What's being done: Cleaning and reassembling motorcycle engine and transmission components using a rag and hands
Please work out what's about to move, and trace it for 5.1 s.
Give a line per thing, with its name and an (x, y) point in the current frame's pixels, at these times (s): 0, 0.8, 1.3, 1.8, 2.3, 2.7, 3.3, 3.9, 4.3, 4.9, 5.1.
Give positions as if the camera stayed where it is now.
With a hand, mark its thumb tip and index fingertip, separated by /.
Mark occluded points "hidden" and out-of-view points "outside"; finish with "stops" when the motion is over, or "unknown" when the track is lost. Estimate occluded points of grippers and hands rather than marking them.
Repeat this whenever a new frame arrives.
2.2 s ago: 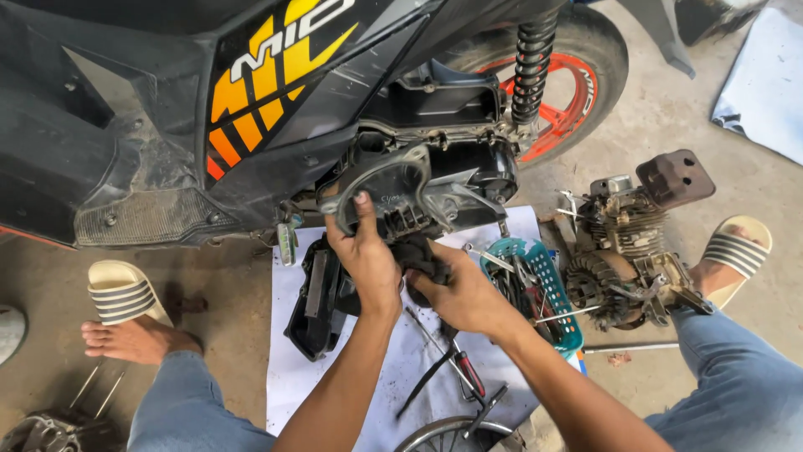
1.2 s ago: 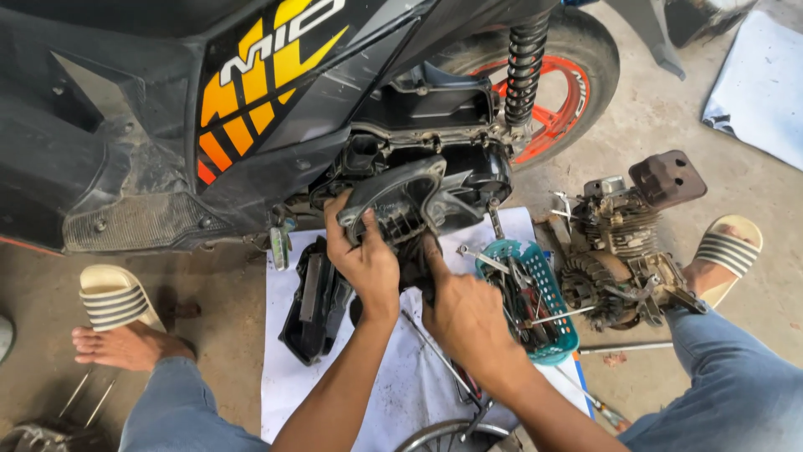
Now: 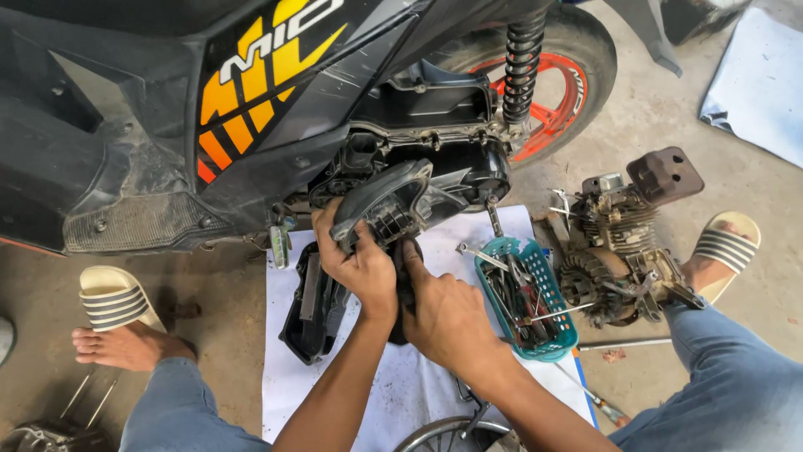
gray plastic transmission duct cover: (389, 211) (385, 211) (383, 215) (380, 213) (395, 213) (394, 206) (412, 204) (403, 201) (397, 192) (379, 206) (389, 207)
black rag: (403, 282) (404, 274) (405, 280) (407, 290) (414, 292) (410, 295) (432, 280) (412, 274) (430, 273) (419, 283) (408, 275)
left hand: (355, 209)/(351, 198) (354, 207)/(344, 195) (349, 212)/(340, 198) (345, 202)/(333, 189) (367, 189)/(362, 187) (372, 181)/(371, 182) (389, 181)/(391, 189) (370, 191)/(371, 198) (357, 182)/(367, 188) (340, 185)/(338, 193) (347, 209)/(349, 210)
right hand: (405, 306)/(407, 245) (415, 300)/(406, 246) (408, 300)/(398, 250) (410, 305)/(399, 252) (412, 304)/(406, 254) (418, 312)/(412, 259) (437, 297)/(436, 247) (442, 295)/(436, 237) (438, 300)/(418, 244) (427, 305)/(399, 246) (427, 300)/(422, 243)

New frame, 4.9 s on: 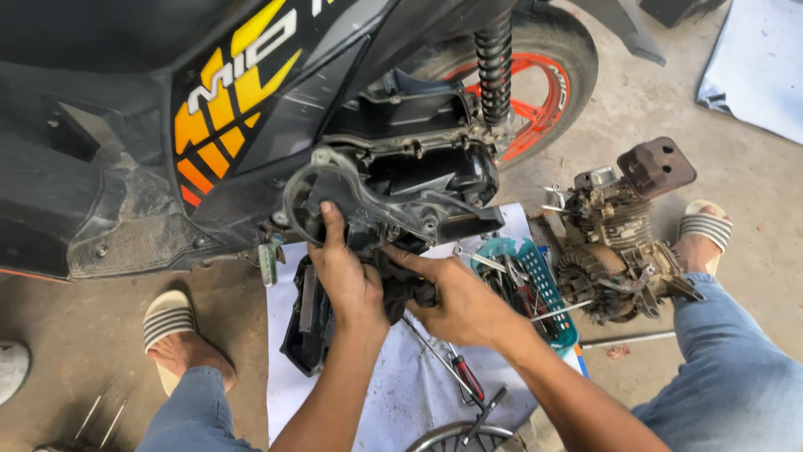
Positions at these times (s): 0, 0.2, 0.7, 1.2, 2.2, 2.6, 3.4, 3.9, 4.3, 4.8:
gray plastic transmission duct cover: (364, 213) (374, 213) (368, 217) (393, 218) (389, 222) (382, 219) (387, 206) (401, 208) (406, 208) (411, 212)
black rag: (405, 288) (397, 279) (428, 295) (411, 286) (411, 272) (402, 294) (402, 267) (420, 266) (416, 261) (419, 275)
left hand: (323, 195)/(324, 203) (331, 218)/(336, 218) (328, 216)/(340, 207) (365, 223)/(367, 208) (355, 219)/(370, 214) (343, 213)/(350, 202) (369, 214)/(371, 208) (388, 230)/(390, 199) (386, 231)/(387, 197) (390, 231)/(395, 200)
right hand: (414, 309)/(384, 252) (417, 303)/(409, 247) (441, 319)/(432, 242) (413, 303)/(404, 260) (405, 293)/(395, 263) (400, 309)/(394, 253) (398, 292)/(399, 229) (454, 253)/(431, 200) (436, 289)/(418, 226) (448, 261)/(417, 240)

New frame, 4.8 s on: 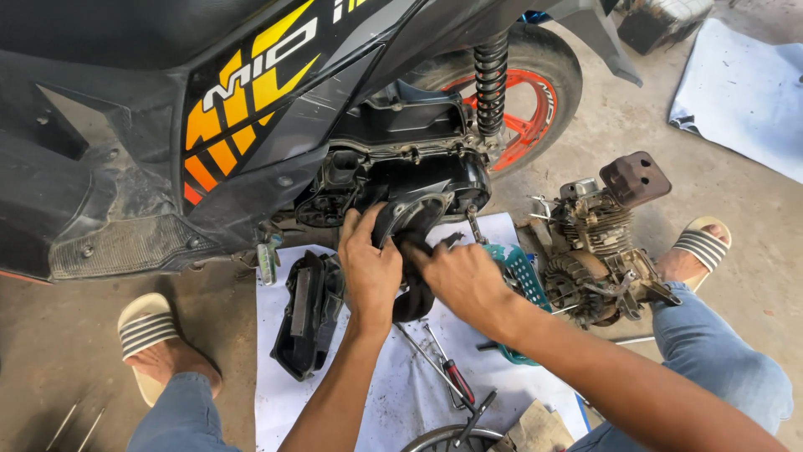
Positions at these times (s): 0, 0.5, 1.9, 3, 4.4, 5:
gray plastic transmission duct cover: (406, 216) (402, 210) (424, 213) (430, 226) (378, 218) (338, 234)
black rag: (414, 279) (420, 270) (412, 296) (446, 263) (439, 290) (465, 278)
left hand: (386, 235)/(391, 204) (385, 230)/(384, 195) (427, 235)/(408, 226) (437, 249)/(411, 233) (419, 233)/(400, 234) (387, 222)/(355, 210)
right hand: (442, 265)/(411, 244) (465, 232)/(425, 199) (457, 276)/(427, 230) (464, 273)/(461, 251) (448, 227)/(481, 187) (450, 290)/(449, 258)

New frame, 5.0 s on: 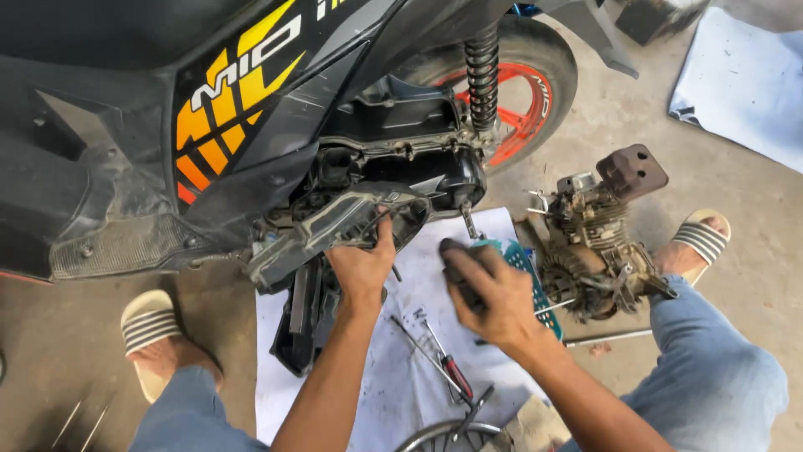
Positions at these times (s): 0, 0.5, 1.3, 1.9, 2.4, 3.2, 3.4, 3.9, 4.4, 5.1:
gray plastic transmission duct cover: (336, 229) (351, 253) (317, 244) (330, 231) (317, 232) (310, 232) (296, 221) (313, 224) (317, 222) (322, 219)
black rag: (464, 274) (411, 312) (408, 270) (416, 258) (412, 316) (405, 303) (412, 315) (400, 281) (404, 276) (416, 259)
left hand: (386, 216)/(353, 204) (401, 218)/(389, 225) (358, 229)/(345, 219) (372, 218)/(354, 210) (357, 216)/(326, 202) (350, 211)/(321, 203) (324, 199)/(298, 197) (345, 202)/(317, 193) (353, 201)/(324, 194) (360, 200)/(333, 192)
right hand: (448, 286)/(447, 253) (411, 281)/(412, 237) (395, 289)/(390, 237) (434, 288)/(410, 240) (411, 316)/(396, 264) (398, 312)/(379, 256) (414, 318)/(395, 264) (403, 303)/(379, 267) (416, 291)/(384, 250) (429, 273)/(394, 252)

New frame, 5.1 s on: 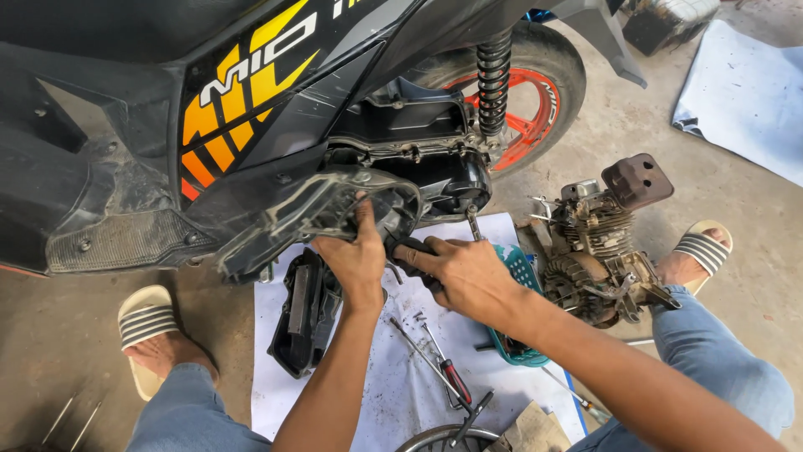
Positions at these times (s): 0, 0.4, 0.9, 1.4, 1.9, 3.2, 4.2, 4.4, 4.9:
gray plastic transmission duct cover: (326, 216) (323, 223) (317, 223) (305, 223) (335, 220) (348, 234) (420, 234) stops
black rag: (419, 259) (429, 328) (441, 290) (429, 284) (424, 255) (429, 275) (489, 238) (488, 257) (473, 251)
left hand: (365, 199)/(338, 190) (367, 206)/(334, 195) (352, 202)/(318, 196) (321, 195)/(307, 207) (334, 191)/(358, 204) (366, 208)/(388, 222) (390, 212)/(395, 201) (395, 214)/(403, 194) (397, 220)/(403, 194)
right hand: (432, 273)/(398, 251) (445, 277)/(407, 243) (444, 284)/(416, 240) (447, 255)/(421, 271) (409, 232)/(412, 229) (420, 225)/(421, 235) (498, 178)/(492, 153) (463, 194)/(456, 176) (459, 188)/(452, 181)

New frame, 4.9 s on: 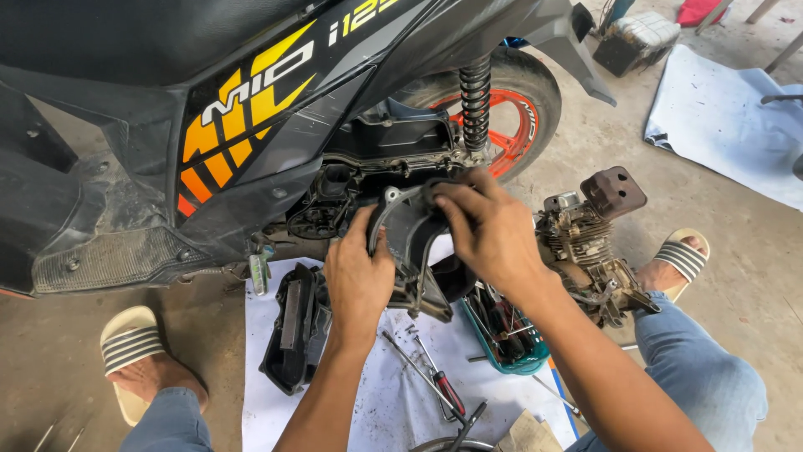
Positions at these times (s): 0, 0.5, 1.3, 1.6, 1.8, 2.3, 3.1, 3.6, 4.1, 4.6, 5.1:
gray plastic transmission duct cover: (409, 246) (390, 230) (401, 229) (401, 223) (401, 222) (401, 228) (396, 236) (405, 249) (375, 222) (376, 221) (357, 210)
black rag: (454, 261) (428, 273) (430, 314) (422, 285) (417, 323) (421, 238) (464, 294) (419, 226) (450, 283) (444, 288) (416, 306)
left hand: (381, 234)/(386, 210) (366, 236)/(356, 211) (393, 247)/(387, 216) (381, 239)/(377, 208) (385, 236)/(384, 207) (383, 239)/(384, 207) (366, 228)/(362, 199) (382, 244)/(388, 205) (346, 216)/(337, 202) (349, 217)/(348, 205) (325, 210)/(316, 196)
right hand: (438, 202)/(432, 196) (425, 225)/(416, 226) (420, 255)/(422, 219) (408, 266)/(403, 251) (411, 258)/(412, 240) (426, 251)/(415, 230) (438, 221)/(432, 201) (417, 230)/(401, 222) (465, 221)/(455, 208) (436, 237)/(434, 227) (410, 264)/(409, 258)

